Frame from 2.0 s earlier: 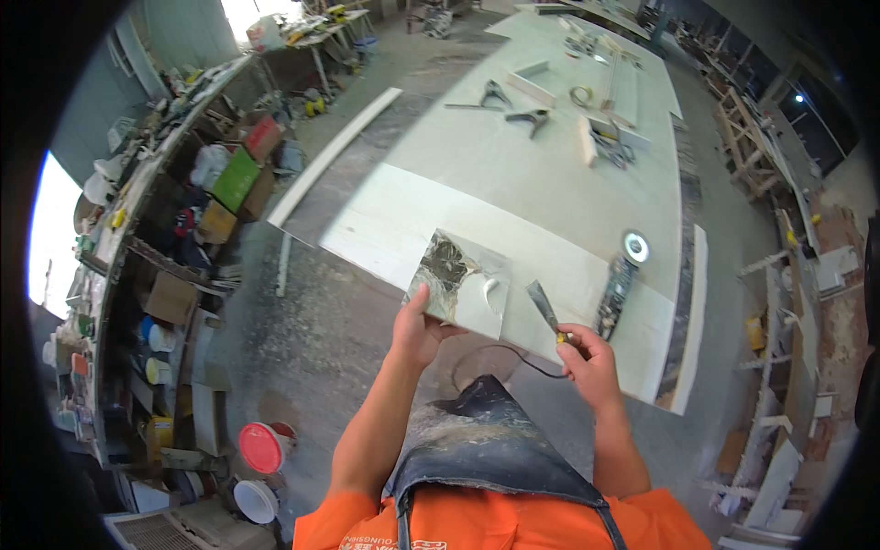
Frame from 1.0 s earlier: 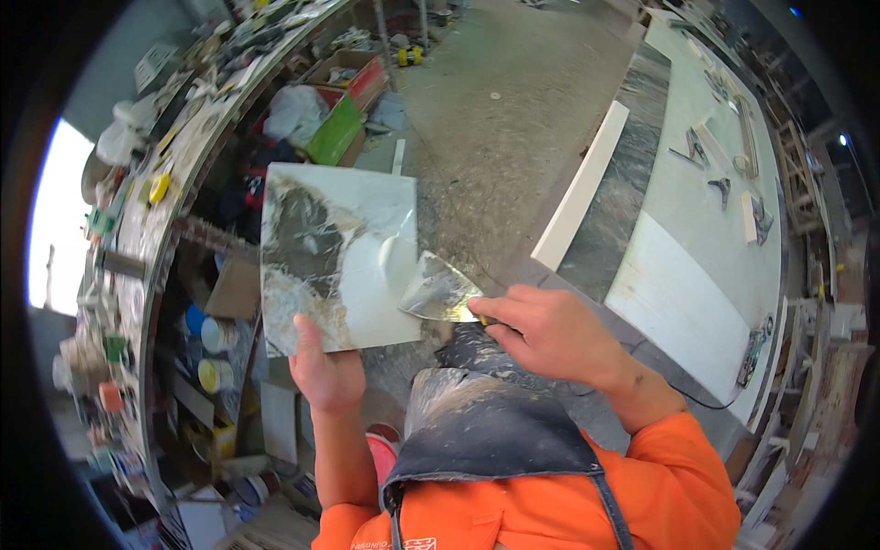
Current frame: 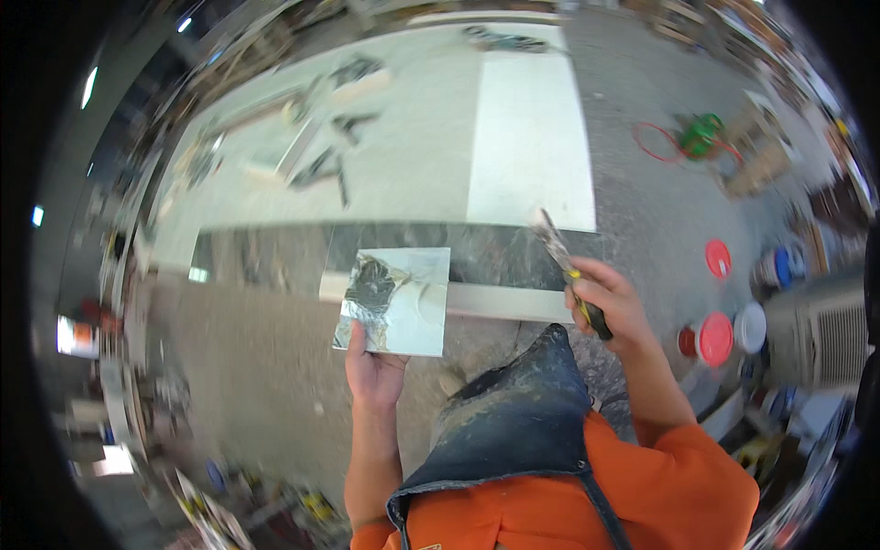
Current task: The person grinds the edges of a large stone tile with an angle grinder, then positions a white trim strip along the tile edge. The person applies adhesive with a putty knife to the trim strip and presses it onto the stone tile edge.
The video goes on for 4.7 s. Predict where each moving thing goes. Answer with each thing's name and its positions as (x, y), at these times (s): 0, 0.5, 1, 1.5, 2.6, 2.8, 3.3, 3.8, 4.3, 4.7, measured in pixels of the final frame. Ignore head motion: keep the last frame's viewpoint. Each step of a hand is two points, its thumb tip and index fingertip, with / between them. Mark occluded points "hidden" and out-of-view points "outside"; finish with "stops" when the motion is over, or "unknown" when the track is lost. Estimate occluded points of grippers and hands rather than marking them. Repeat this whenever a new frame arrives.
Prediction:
small square marbled tile with adhesive: (395, 300) (448, 166) (464, 151) stops
putty knife with black and yellow handle: (568, 269) (577, 358) (519, 387) (544, 341) (475, 342) (474, 326) (431, 343) (466, 205) (486, 176) (431, 271)
left hand: (351, 323)/(371, 301) (409, 160)/(431, 165) (461, 282)/(486, 265) (451, 290)/(480, 286) (469, 295)/(494, 292) (468, 298)/(493, 294) (466, 299)/(492, 291) (437, 182)/(436, 160) (441, 180)/(431, 170) (437, 180)/(442, 157)
right hand: (575, 285)/(563, 262) (570, 372)/(578, 357) (506, 393)/(522, 385) (528, 344)/(545, 341) (459, 344)/(478, 340) (455, 324)/(475, 326) (413, 343)/(429, 347) (464, 231)/(474, 214) (500, 192)/(501, 195) (409, 291)/(439, 279)

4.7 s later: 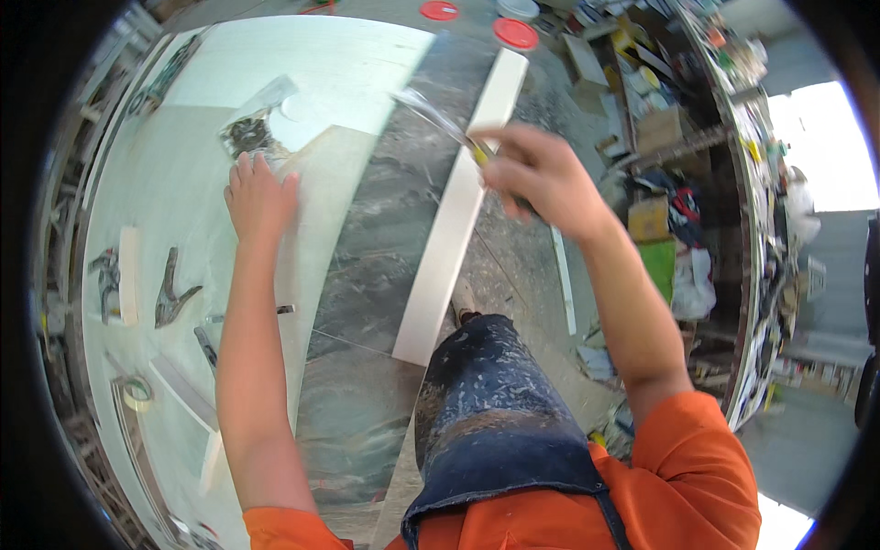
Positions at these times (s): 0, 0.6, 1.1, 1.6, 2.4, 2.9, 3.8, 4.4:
putty knife with black and yellow handle: (465, 142) (492, 254) (476, 264) (476, 321) (440, 350) (504, 344) (529, 181) (327, 96)
left hand: (292, 169)/(265, 157) (418, 293)/(422, 269) unknown
right hand: (488, 172)/(472, 142) (494, 273)/(489, 254) (476, 286)/(476, 268) (479, 338)/(471, 317) (437, 375)/(446, 352) (507, 366)/(503, 342) (550, 188)/(524, 193) (353, 99)/(332, 91)

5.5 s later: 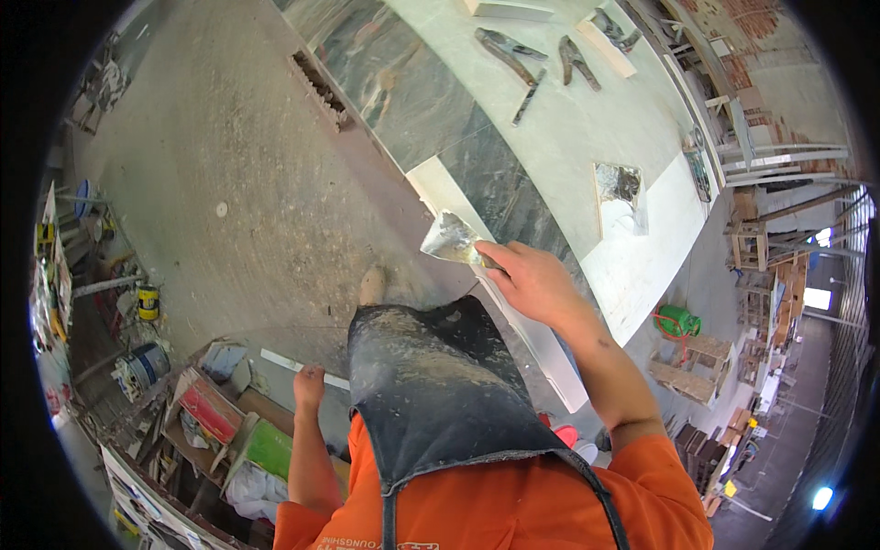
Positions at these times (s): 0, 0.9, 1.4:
putty knife with black and yellow handle: (467, 247) (493, 244) (503, 303)
left hand: (319, 368)/(319, 368) (310, 374)/(314, 382) (320, 381)/(322, 394)
right hand: (494, 274)/(483, 246) (515, 271)/(504, 245) (531, 325)/(515, 304)

